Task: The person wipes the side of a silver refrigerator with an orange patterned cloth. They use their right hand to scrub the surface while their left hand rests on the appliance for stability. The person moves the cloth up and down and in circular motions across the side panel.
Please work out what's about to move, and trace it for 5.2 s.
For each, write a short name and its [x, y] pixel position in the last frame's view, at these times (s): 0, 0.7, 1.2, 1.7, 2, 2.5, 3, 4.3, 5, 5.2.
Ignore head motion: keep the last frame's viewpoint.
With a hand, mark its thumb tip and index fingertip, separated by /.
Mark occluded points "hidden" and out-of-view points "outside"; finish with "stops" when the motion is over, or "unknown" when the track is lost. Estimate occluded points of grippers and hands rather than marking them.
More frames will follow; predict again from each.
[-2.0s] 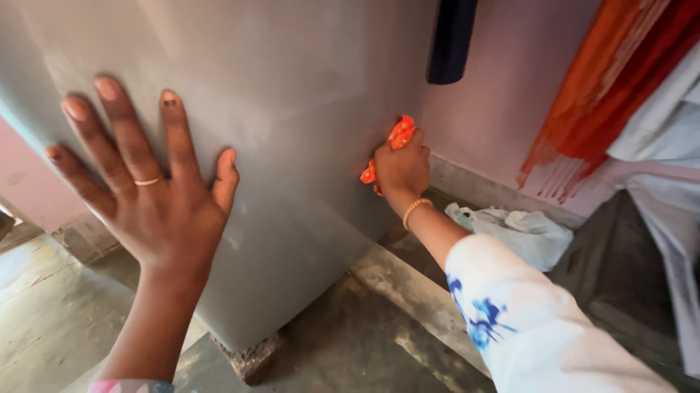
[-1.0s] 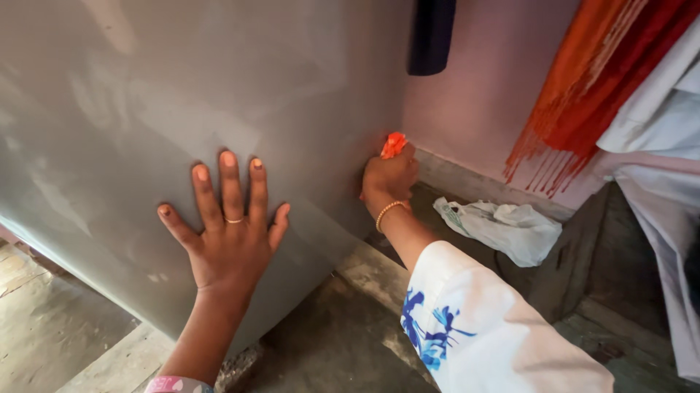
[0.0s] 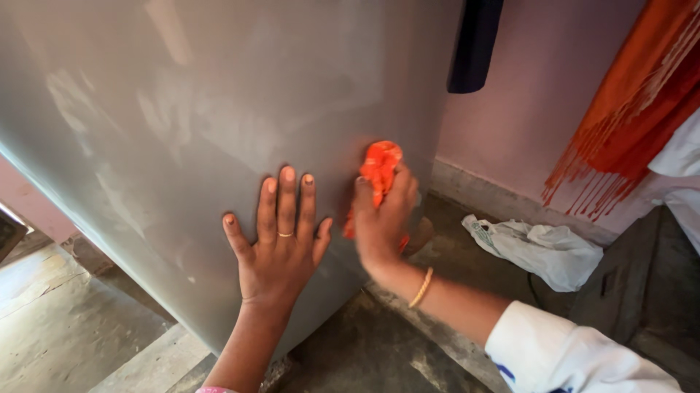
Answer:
orange patterned cloth: [377, 175] [417, 100] [415, 169] [431, 114] [445, 118] [419, 218] [380, 217] [380, 211] [384, 252] [358, 268]
right hand: [362, 181]/[383, 160] [424, 97]/[442, 74] [422, 163]/[433, 150] [433, 113]/[449, 92] [453, 113]/[464, 98] [433, 187]/[442, 188] [380, 204]/[398, 188] [371, 235]/[402, 184] [373, 246]/[393, 222] [358, 269]/[361, 237]

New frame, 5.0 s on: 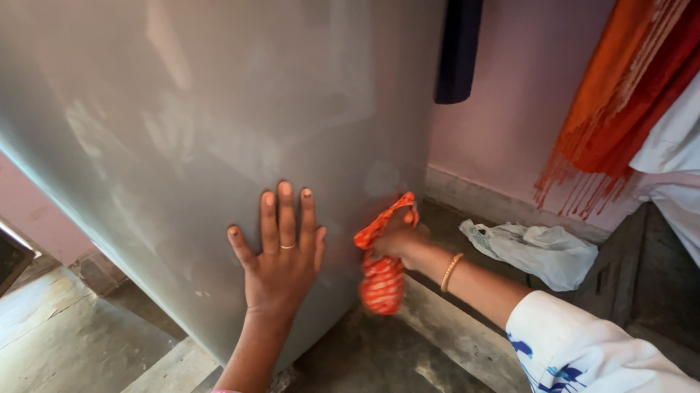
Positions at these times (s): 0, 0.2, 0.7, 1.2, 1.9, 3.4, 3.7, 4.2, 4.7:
orange patterned cloth: [383, 260] [358, 277] [358, 280] [394, 244] [361, 300] [398, 166] [354, 165] [401, 121] [401, 232]
right hand: [372, 255]/[390, 231] [358, 278]/[360, 247] [359, 266]/[366, 265] [397, 230]/[401, 234] [365, 293]/[360, 283] [403, 172]/[436, 149] [364, 170]/[386, 144] [409, 121]/[454, 105] [408, 216]/[423, 209]

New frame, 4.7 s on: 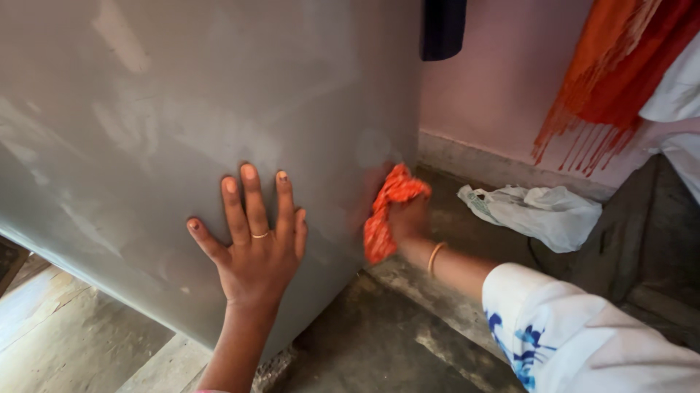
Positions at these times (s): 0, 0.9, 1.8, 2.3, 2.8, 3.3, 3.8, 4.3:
orange patterned cloth: [388, 207] [411, 133] [415, 104] [281, 43] [64, 200] [28, 196] outside [5, 212]
left hand: [299, 214]/[279, 174] [302, 219]/[280, 179] [300, 212]/[282, 172] [298, 215]/[280, 178] [306, 212]/[286, 176] [304, 224]/[294, 180] [248, 271]/[225, 235] [162, 298]/[41, 280]
right hand: [394, 191]/[410, 182] [420, 123]/[431, 112] [430, 83]/[420, 80] [270, 53]/[293, 0] [95, 297]/[57, 261] [61, 290]/[42, 246] [67, 130]/outside outside

